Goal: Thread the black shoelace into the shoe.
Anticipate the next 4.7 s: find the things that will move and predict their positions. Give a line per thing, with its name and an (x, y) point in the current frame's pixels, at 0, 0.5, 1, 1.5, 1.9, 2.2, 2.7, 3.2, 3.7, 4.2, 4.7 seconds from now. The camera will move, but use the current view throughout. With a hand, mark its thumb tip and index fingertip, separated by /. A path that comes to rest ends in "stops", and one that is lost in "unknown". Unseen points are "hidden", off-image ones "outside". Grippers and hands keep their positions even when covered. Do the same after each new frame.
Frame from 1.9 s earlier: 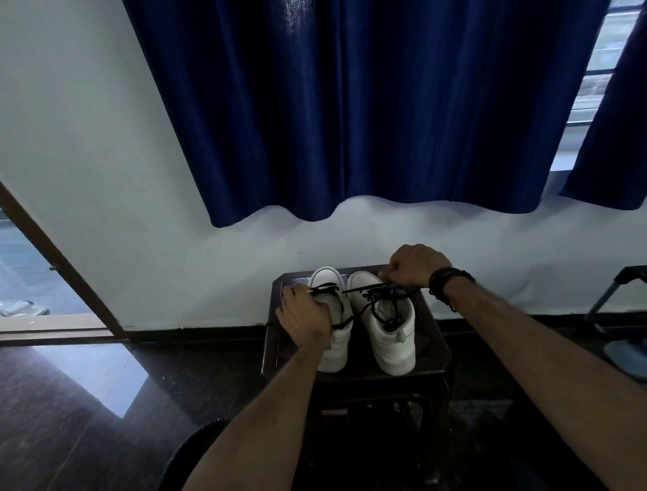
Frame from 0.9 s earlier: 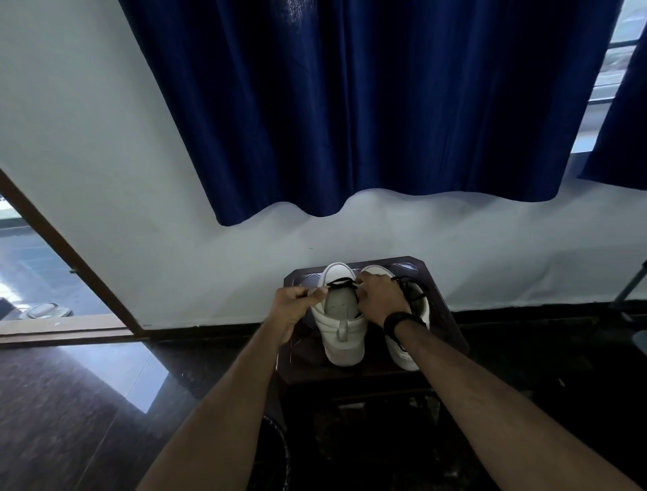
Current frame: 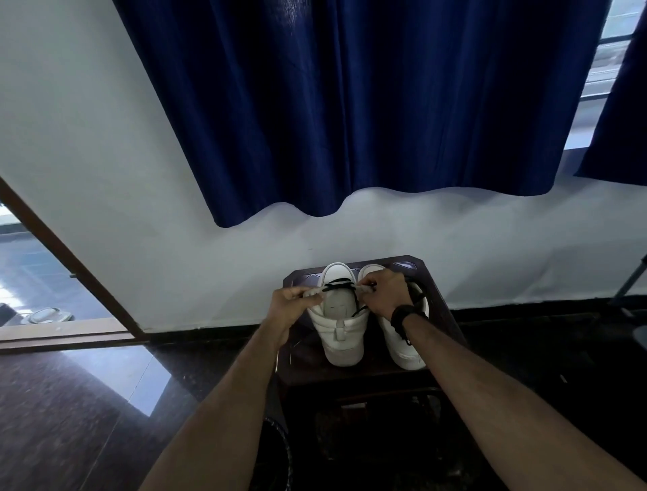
black shoelace: (338, 285) (309, 286) (331, 266) (337, 281) (342, 282) (339, 284) (353, 286) (356, 294) (360, 291) (359, 291) (363, 297)
left hand: (325, 301)/(321, 294) (299, 272)/(298, 290) (281, 267)/(288, 263) (347, 249)/(345, 272) (347, 253)/(358, 261) (330, 269)/(337, 282) (341, 286)/(345, 290) (346, 286)/(346, 294) (349, 289)/(352, 296) (351, 289)/(347, 294) (351, 289)/(350, 299)
right hand: (359, 290)/(358, 290) (353, 288)/(352, 275) (354, 248)/(354, 268) (350, 259)/(349, 265) (355, 265)/(350, 272) (362, 275)/(365, 276) (375, 288)/(371, 294) (374, 293)/(364, 294) (370, 294)/(361, 297) (367, 292)/(361, 295) (371, 284)/(368, 290)

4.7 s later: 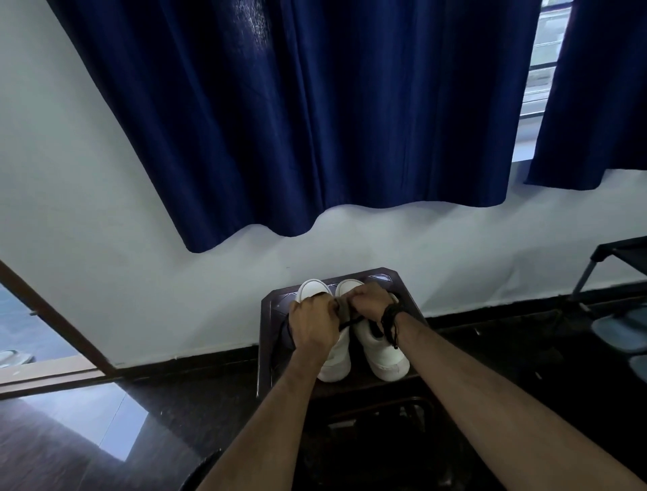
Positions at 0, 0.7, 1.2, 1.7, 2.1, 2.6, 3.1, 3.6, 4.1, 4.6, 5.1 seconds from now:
black shoelace: (341, 312) (340, 304) (350, 298) (344, 290) (338, 301) (331, 300) (334, 283) (338, 274) (331, 291) (317, 297) (308, 306)
left hand: (328, 305)/(328, 315) (320, 329)/(295, 304) (314, 323)/(294, 303) (304, 313)/(300, 308) (302, 313)/(296, 308) (302, 313)/(298, 307) (302, 315)/(296, 308) (332, 245)/(357, 248) (330, 275)/(328, 289) (304, 303)/(307, 315) (297, 310)/(301, 316)
right hand: (348, 299)/(346, 305) (371, 296)/(377, 288) (359, 252)/(367, 250) (364, 256)/(359, 269) (366, 280)/(368, 294) (348, 290)/(345, 281) (337, 230)/(343, 243) (330, 211)/(315, 215) (349, 282)/(364, 269) (320, 285)/(313, 289) (315, 300)/(310, 301)

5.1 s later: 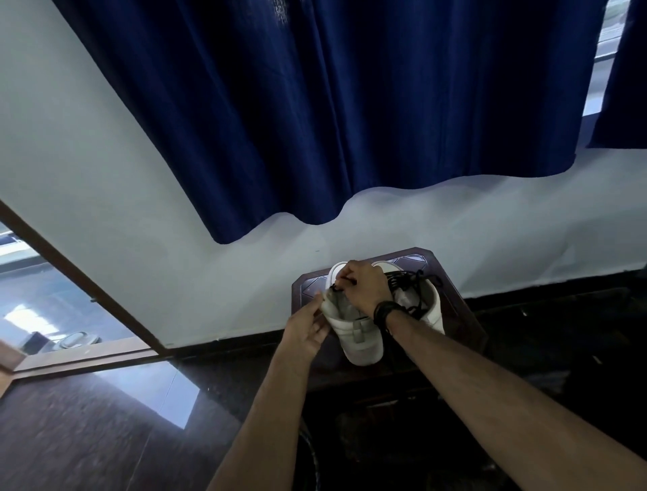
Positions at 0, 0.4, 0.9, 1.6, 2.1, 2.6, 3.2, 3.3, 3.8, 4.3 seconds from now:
black shoelace: (337, 290) (335, 292) (338, 291) (330, 292) (296, 280) (322, 292) (330, 289) (331, 290) (322, 283) (304, 278)
left hand: (326, 294)/(330, 299) (325, 292)/(332, 298) (331, 300)/(333, 300) (320, 298)/(321, 306) (231, 228)/(241, 228) (302, 274)/(295, 273) (310, 294)/(323, 300) (309, 296)/(320, 302) (289, 270)/(296, 273) (285, 252)/(290, 249)
right hand: (344, 283)/(339, 284) (335, 289)/(331, 287) (333, 292)/(330, 291) (330, 293)/(335, 282) (342, 320)/(338, 307) (340, 313)/(349, 299) (329, 308)/(359, 288) (343, 305)/(359, 287) (366, 298)/(369, 287) (310, 272)/(304, 302)

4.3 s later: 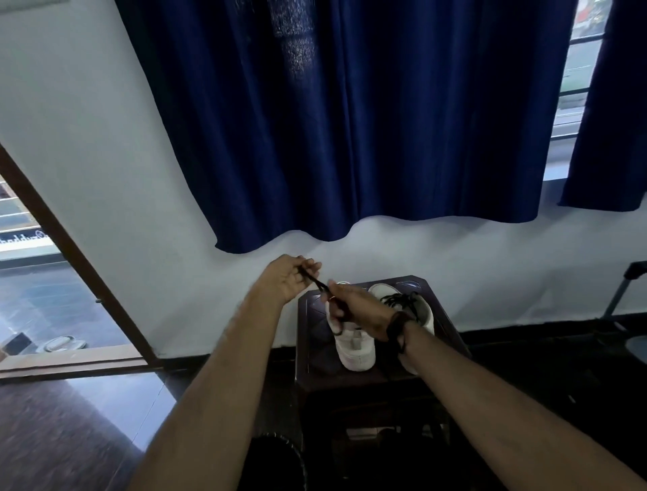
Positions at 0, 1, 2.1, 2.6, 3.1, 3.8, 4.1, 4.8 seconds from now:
black shoelace: (320, 285) (348, 296) (355, 300) (356, 299) (358, 299) (374, 294) (367, 300) (371, 297)
left hand: (305, 264)/(310, 261) (340, 302)/(339, 307) (348, 304)/(351, 311) (349, 305)/(354, 311) (358, 307)/(355, 317) (353, 317)/(341, 296) (346, 323)/(326, 301) (337, 314)/(333, 310)
right hand: (328, 279)/(320, 304) (356, 300)/(357, 295) (367, 299)/(373, 303) (361, 293)/(381, 310) (363, 297)/(366, 303) (410, 247)/(404, 243) (389, 279)/(386, 280) (396, 283)/(392, 286)

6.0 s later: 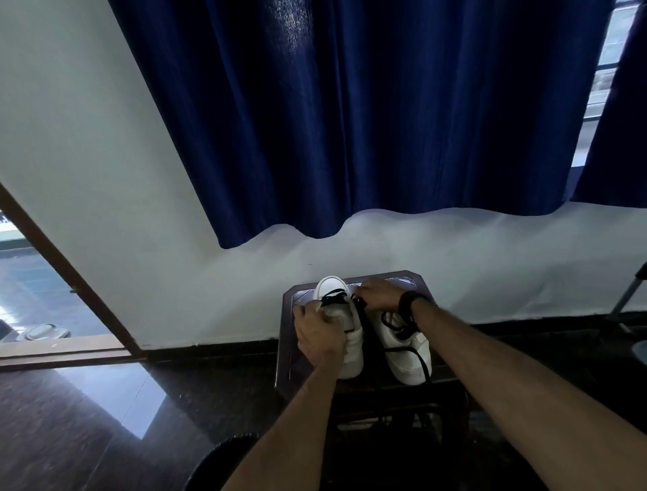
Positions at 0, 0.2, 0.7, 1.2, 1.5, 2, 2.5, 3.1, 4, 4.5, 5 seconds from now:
white sneaker: (341, 327) (341, 327) (340, 331) (340, 331) (340, 331) (340, 329) (338, 329) (335, 328) (325, 332) (338, 326) (336, 329)
black shoelace: (353, 302) (356, 287) (355, 260) (358, 287) (343, 293) (331, 295) (325, 305) (320, 307) (303, 313) (295, 281) (298, 276)
left hand: (322, 315)/(320, 311) (323, 315)/(322, 310) (345, 273)/(344, 262) (350, 279)/(351, 295) (346, 284)/(337, 295) (319, 304)/(322, 312) (319, 310)/(316, 309) (315, 304)/(316, 310) (305, 281)/(294, 296) (244, 237)/(252, 244) (258, 194)/(267, 214)
right hand: (360, 292)/(362, 303) (359, 262)/(363, 277) (363, 194)/(353, 201) (372, 267)/(378, 279) (343, 297)/(328, 283) (331, 290)/(328, 291) (331, 303)/(332, 304) (320, 300)/(328, 304) (340, 325)/(348, 293) (355, 319)/(363, 299) (355, 301)/(364, 286)

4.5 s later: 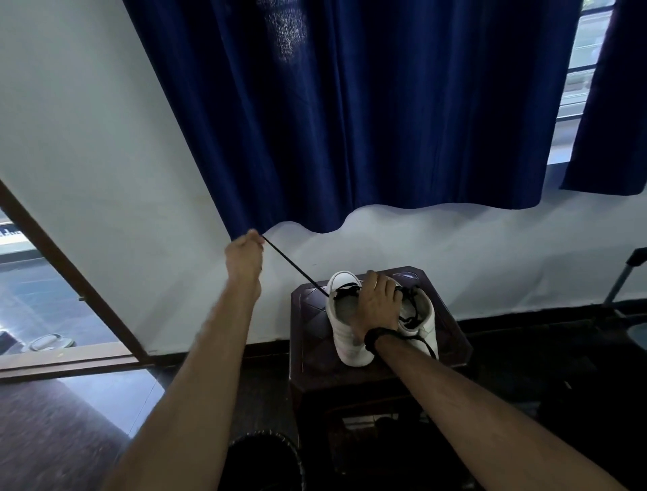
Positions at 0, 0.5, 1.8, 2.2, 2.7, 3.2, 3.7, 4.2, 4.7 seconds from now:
white sneaker: (348, 319) (347, 321) (354, 334) (354, 334) (354, 334) (354, 334) (349, 329) stops
black shoelace: (306, 276) (310, 271) (345, 248) (345, 235) (343, 232) (341, 231) (339, 229) (338, 214) (335, 214)
left hand: (257, 236)/(264, 243) (270, 195)/(279, 214) (324, 132)/(322, 145) (329, 120)/(334, 133) (332, 107)/(334, 116) (337, 108)/(341, 111) (334, 104)/(335, 109) (318, 69)/(321, 76) (319, 81)/(320, 88)
right hand: (363, 312)/(370, 293) (362, 295)/(371, 280) (350, 141)/(355, 157) (351, 123)/(352, 135) (340, 118)/(344, 124) (333, 123)/(341, 127) (340, 326)/(331, 303) (343, 329)/(332, 302) (357, 250)/(351, 261)

